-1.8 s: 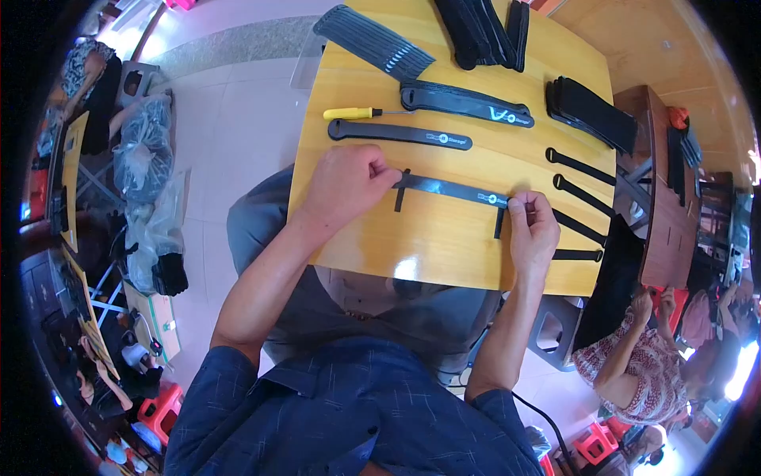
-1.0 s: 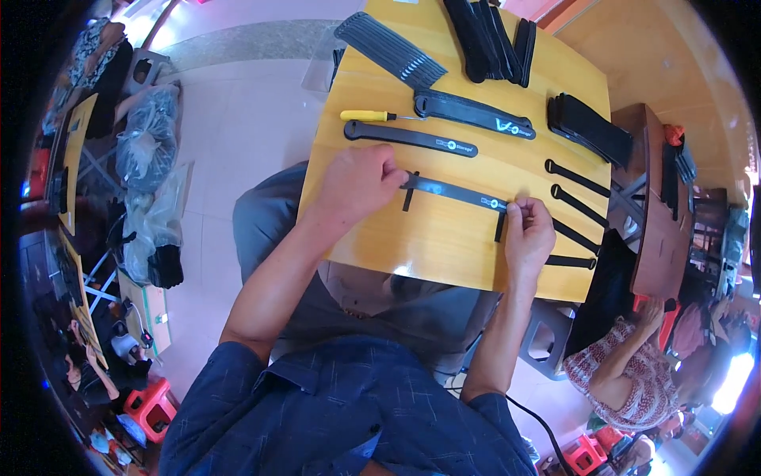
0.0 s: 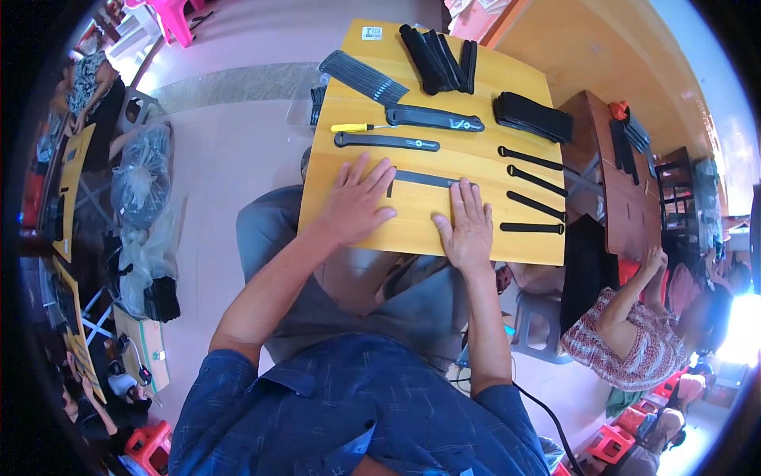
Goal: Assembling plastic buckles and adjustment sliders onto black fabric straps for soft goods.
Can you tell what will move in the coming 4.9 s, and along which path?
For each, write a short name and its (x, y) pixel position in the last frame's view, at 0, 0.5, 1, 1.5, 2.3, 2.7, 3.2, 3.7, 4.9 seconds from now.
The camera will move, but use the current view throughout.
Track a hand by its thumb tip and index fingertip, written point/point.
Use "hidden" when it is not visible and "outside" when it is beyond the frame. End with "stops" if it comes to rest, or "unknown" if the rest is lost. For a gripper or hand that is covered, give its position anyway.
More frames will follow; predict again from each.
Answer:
black logo strap with buckle: (531, 227) (531, 227) (531, 227) (532, 240) (488, 268) (448, 238) (428, 192) stops
left hand: (389, 213)/(390, 171) (386, 210)/(385, 166) (386, 212)/(383, 167) (400, 258)/(405, 221) (429, 258)/(432, 246) (401, 236)/(402, 238) (376, 185)/(376, 189) (376, 180)/(370, 182) (379, 180)/(370, 185)
right hand: (436, 215)/(457, 184) (448, 210)/(476, 185) (450, 215)/(475, 190) (484, 255)/(508, 238) (548, 266)/(548, 263) (512, 233)/(510, 231) (483, 199)/(479, 200) stops

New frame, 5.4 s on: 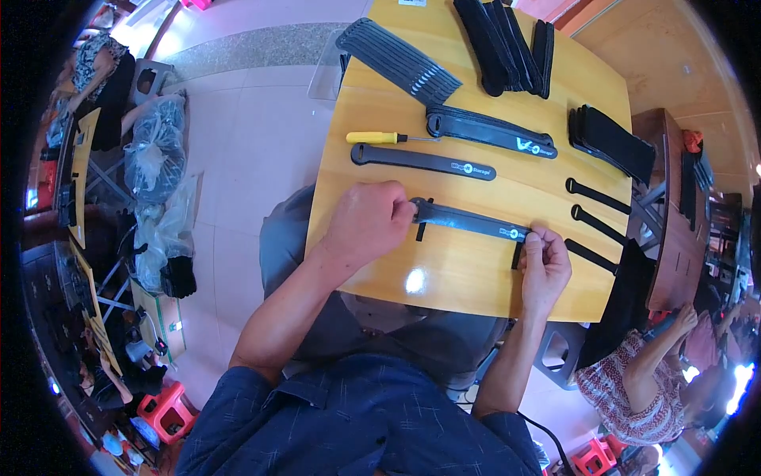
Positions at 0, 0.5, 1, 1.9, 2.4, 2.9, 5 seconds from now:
left hand: (409, 206)/(397, 212) (409, 205)/(397, 210) (408, 202)/(396, 207) (410, 201)/(397, 204) (411, 199)/(400, 202) (415, 198)/(400, 199) (424, 264)/(430, 213)
right hand: (532, 234)/(531, 230) (531, 233)/(531, 229) (531, 233)/(532, 230) (530, 231)/(531, 232) (532, 228)/(533, 229) (530, 228)/(536, 225) (470, 255)/(522, 235)

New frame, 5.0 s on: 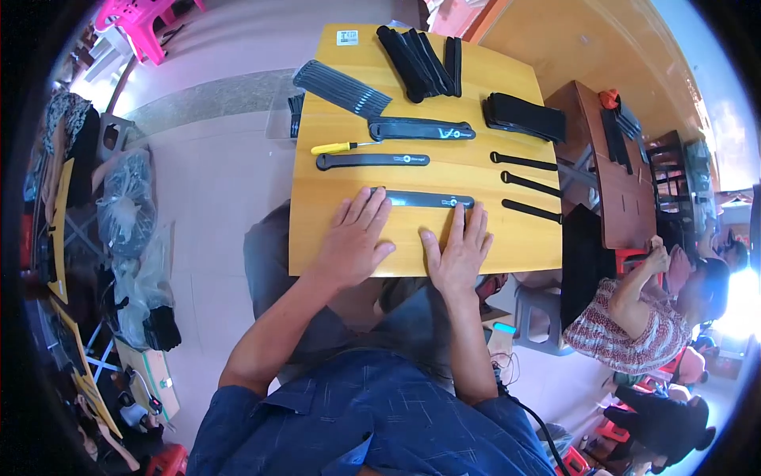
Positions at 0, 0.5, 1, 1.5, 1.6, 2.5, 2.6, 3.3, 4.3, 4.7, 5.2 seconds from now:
black logo strap with buckle: (531, 211) (531, 211) (531, 211) (527, 237) (525, 242) (429, 353) (416, 364) (357, 342) (361, 321) (358, 353) (361, 352)
left hand: (389, 247)/(385, 203) (387, 247)/(384, 202) (382, 245)/(383, 200) (394, 300)/(410, 271) (394, 305)/(408, 276) (396, 323)/(405, 293) (386, 332)/(397, 316) (355, 339)/(366, 338) (366, 329)/(369, 331) (367, 331)/(355, 339) (368, 351)/(368, 349)
right hand: (426, 232)/(465, 207) (423, 232)/(458, 201) (453, 221)/(488, 201) (469, 245)/(495, 227) (465, 253)/(494, 232) (449, 326)/(460, 317) (432, 339)/(437, 324) unknown

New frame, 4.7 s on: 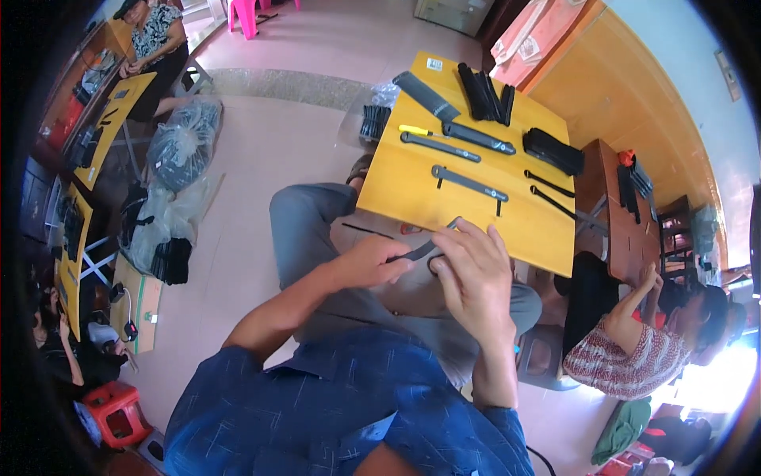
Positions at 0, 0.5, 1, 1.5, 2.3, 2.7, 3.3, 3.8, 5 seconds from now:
black logo strap with buckle: (413, 255) (408, 267) (423, 251) (453, 227) (468, 186) stops
left hand: (412, 263)/(396, 273) (410, 276)/(406, 282) (392, 234)/(392, 239) (404, 212)/(402, 219) (425, 180)/(419, 182) stops
right hand: (443, 263)/(442, 239) (422, 267)/(423, 261) (442, 255)/(444, 248) (487, 243)/(486, 242) (506, 208)/(503, 207) stops

